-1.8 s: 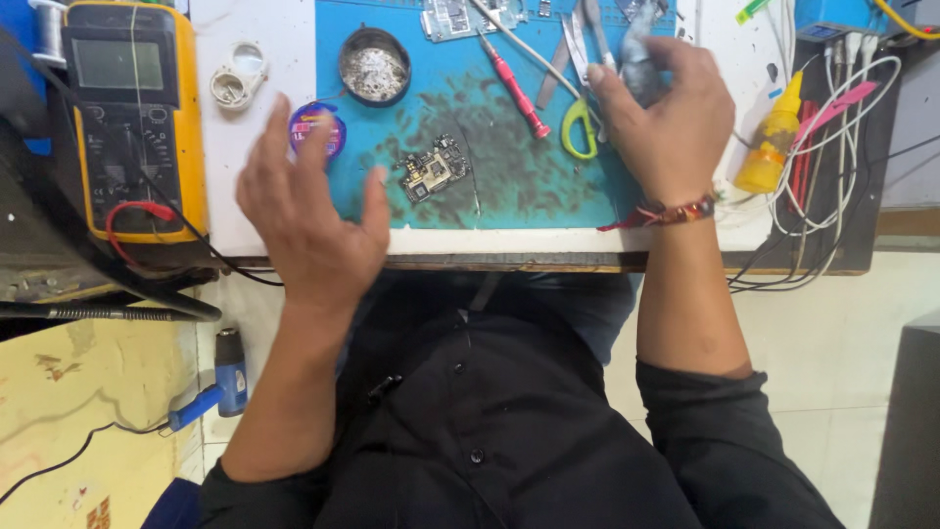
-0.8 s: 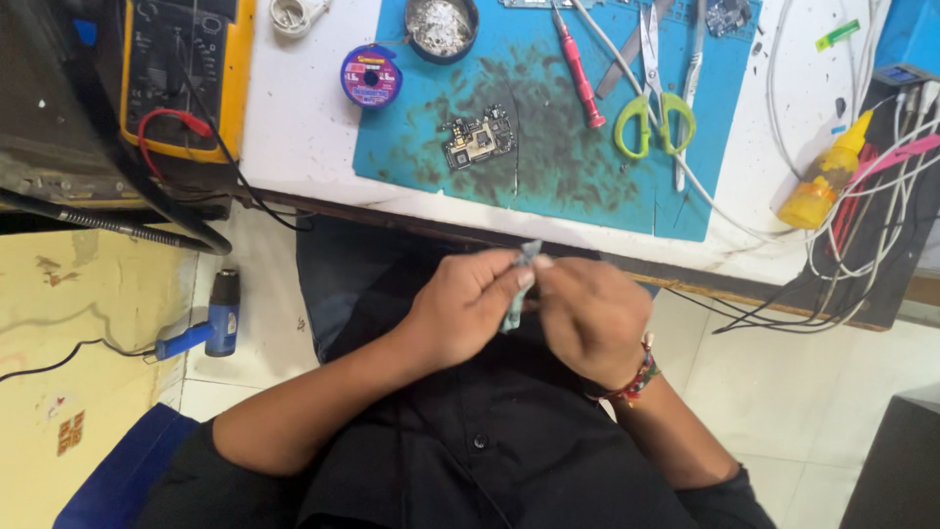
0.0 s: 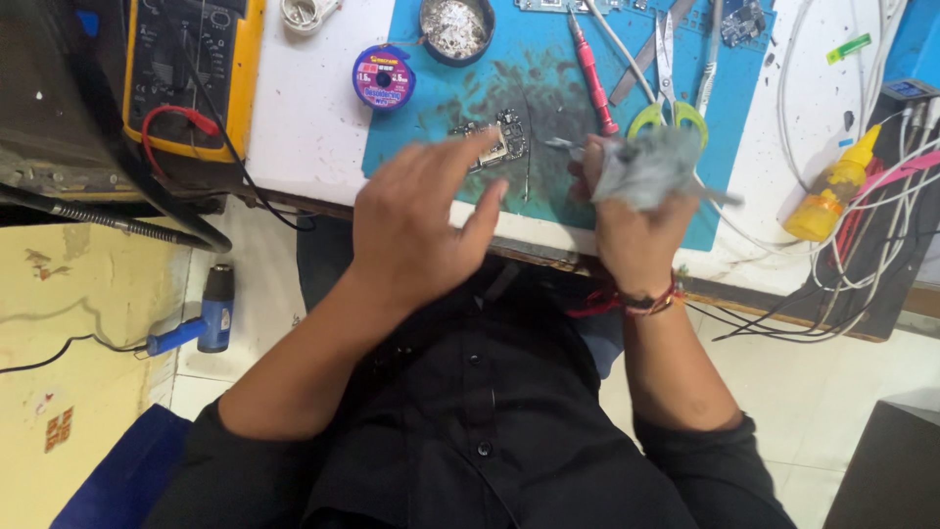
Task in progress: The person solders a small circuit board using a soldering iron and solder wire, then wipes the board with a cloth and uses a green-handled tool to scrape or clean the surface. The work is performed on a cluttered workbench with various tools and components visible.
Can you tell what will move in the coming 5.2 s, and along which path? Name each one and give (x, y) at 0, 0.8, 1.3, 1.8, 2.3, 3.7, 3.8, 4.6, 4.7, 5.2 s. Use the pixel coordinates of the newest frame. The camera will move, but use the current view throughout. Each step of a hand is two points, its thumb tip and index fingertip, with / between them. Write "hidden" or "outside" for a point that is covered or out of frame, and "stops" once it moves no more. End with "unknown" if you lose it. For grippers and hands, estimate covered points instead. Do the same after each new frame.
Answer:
stained grey cloth: (646, 166) (572, 176) (574, 174) (564, 181) stops
metal tweezers: (646, 170) (601, 187) (606, 187) (597, 191) stops
left hand: (500, 189)/(491, 132) (500, 166)/(494, 91) stops
right hand: (603, 165)/(612, 148) (542, 172)/(550, 143) (535, 170)/(556, 156) (538, 181)/(549, 154) (544, 175)/(552, 150) (540, 177)/(552, 149) (538, 177)/(550, 152) stops

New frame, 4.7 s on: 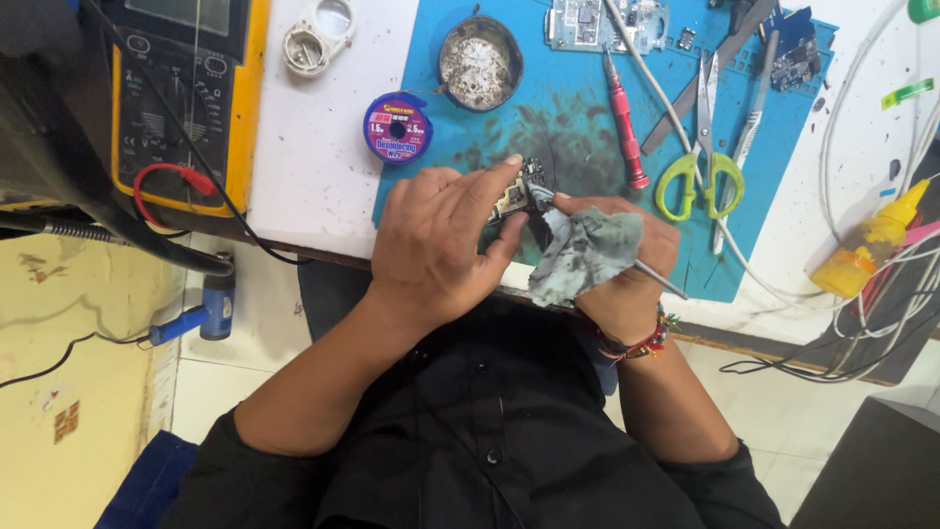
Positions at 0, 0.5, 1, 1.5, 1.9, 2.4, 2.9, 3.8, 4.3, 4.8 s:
stained grey cloth: (583, 253) (588, 250) (580, 254) (583, 254) (584, 252) (581, 255) (590, 250) (586, 253) (582, 254) (643, 243)
metal tweezers: (617, 250) (618, 249) (612, 253) (616, 251) (618, 251) (616, 253) (622, 251) (619, 252) (617, 253) (672, 259)
small black circuit board: (511, 194) (510, 193) (513, 193) (510, 193) (512, 194) (513, 194) (516, 193) (517, 195) (517, 196) (529, 214)
right hand: (553, 238)/(567, 208) (553, 237)/(568, 208) (552, 238)/(565, 210) (552, 238)/(568, 214) (552, 237)/(565, 212) (554, 234)/(567, 211) (554, 238)/(573, 212) (551, 236)/(570, 215) (557, 236)/(569, 213) (602, 218)/(646, 195)

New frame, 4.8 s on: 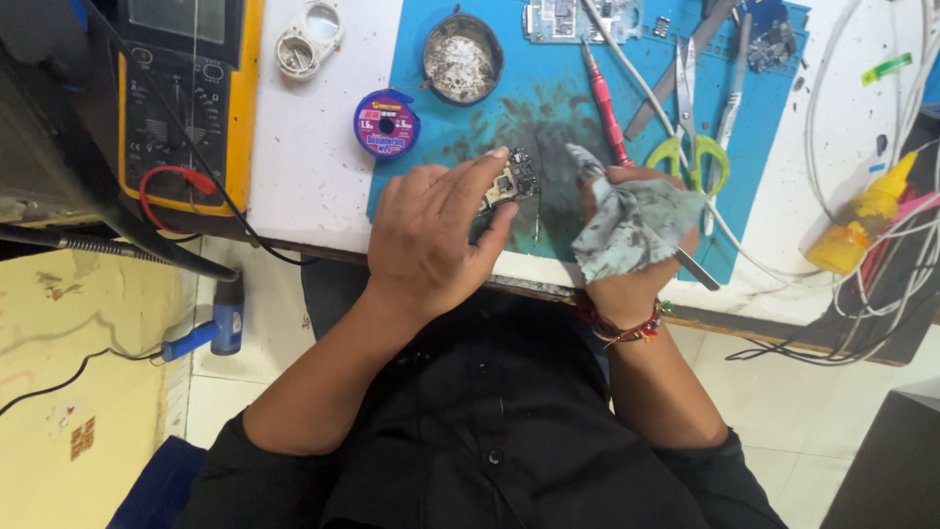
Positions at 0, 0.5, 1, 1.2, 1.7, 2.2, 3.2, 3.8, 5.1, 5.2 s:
stained grey cloth: (632, 223) (591, 201) (601, 131) (620, 104) stops
metal tweezers: (661, 238) (628, 224) (722, 200) (707, 214) (707, 162) (622, 241) (575, 241) (603, 231) (554, 249) (551, 248)
round metal tin: (463, 59) (463, 59) (463, 59) (465, 68) (472, 90) (496, 163) (507, 166) (498, 159) (462, 50) (462, 50)
small black circuit board: (505, 182) (533, 208) (533, 208) (533, 208) (533, 208) (533, 208) (533, 208) (533, 208) (507, 166) (507, 165)
left hand: (507, 210)/(500, 152) (511, 238)/(516, 215) (577, 97)/(597, 27) (539, 107)/(529, 1) (489, 139)/(440, 56) (507, 198)/(475, 128) (505, 197)/(486, 139) (509, 196)/(474, 125) (509, 190)/(516, 154) (511, 188)/(518, 151)
right hand: (591, 202)/(632, 177) (608, 210)/(556, 221) (759, 199)/(728, 141) (703, 184)/(700, 138) (626, 202)/(690, 137) (584, 204)/(606, 178) (544, 211)/(554, 195) (577, 217)/(590, 196) (537, 229)/(534, 209) (537, 236)/(532, 211)

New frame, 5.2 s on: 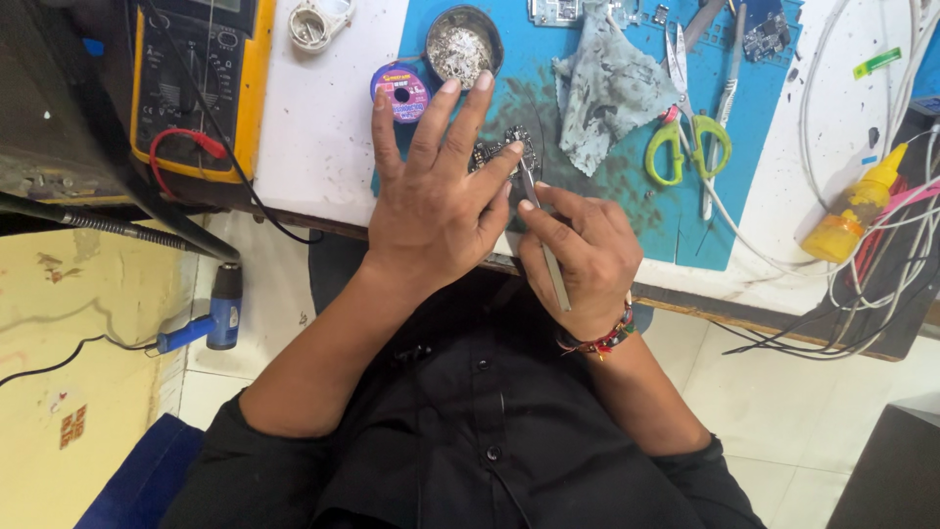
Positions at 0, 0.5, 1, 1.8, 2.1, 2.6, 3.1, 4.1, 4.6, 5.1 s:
metal tweezers: (546, 240) (668, 209) (657, 214) (564, 236) (549, 230) (546, 237) (555, 294) (414, 163) (433, 181) (432, 187)
small black circuit board: (504, 156) (518, 163) (518, 163) (504, 169) (504, 166) (501, 167) (512, 184) stops
left hand: (508, 184)/(515, 149) (515, 195)/(507, 141) (510, 187)/(506, 162) (510, 194)/(503, 171) (505, 192)/(500, 170) (506, 198)/(515, 158) (528, 250)/(555, 217) (483, 177)/(473, 158) (494, 186)/(482, 173) (492, 184)/(477, 173)
right hand: (532, 229)/(528, 202) (650, 184)/(673, 163) (634, 193)/(661, 165) (550, 232)/(557, 214) (544, 239)/(536, 216) (539, 248)/(533, 228) (541, 268)/(552, 257) outside outside unknown

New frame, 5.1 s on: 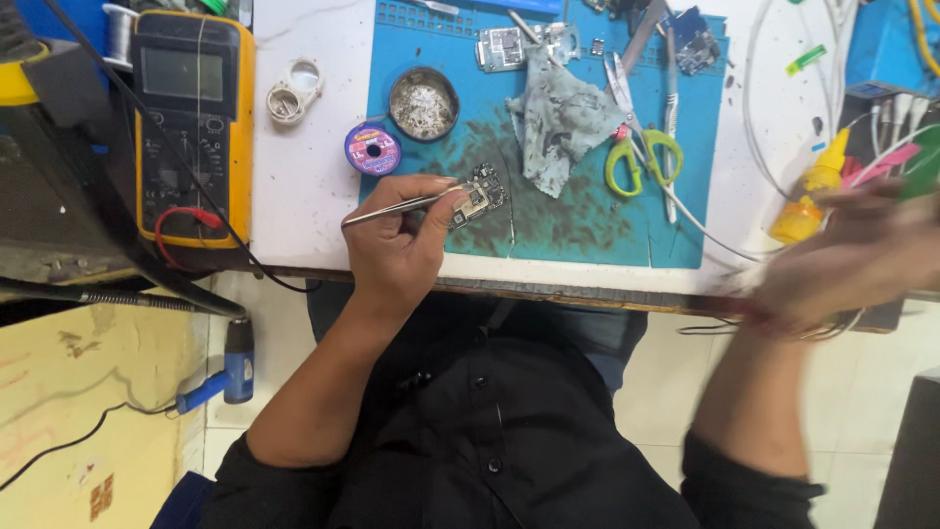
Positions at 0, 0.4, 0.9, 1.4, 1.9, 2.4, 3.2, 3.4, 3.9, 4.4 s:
metal tweezers: (404, 206) (411, 214) (420, 215) stops

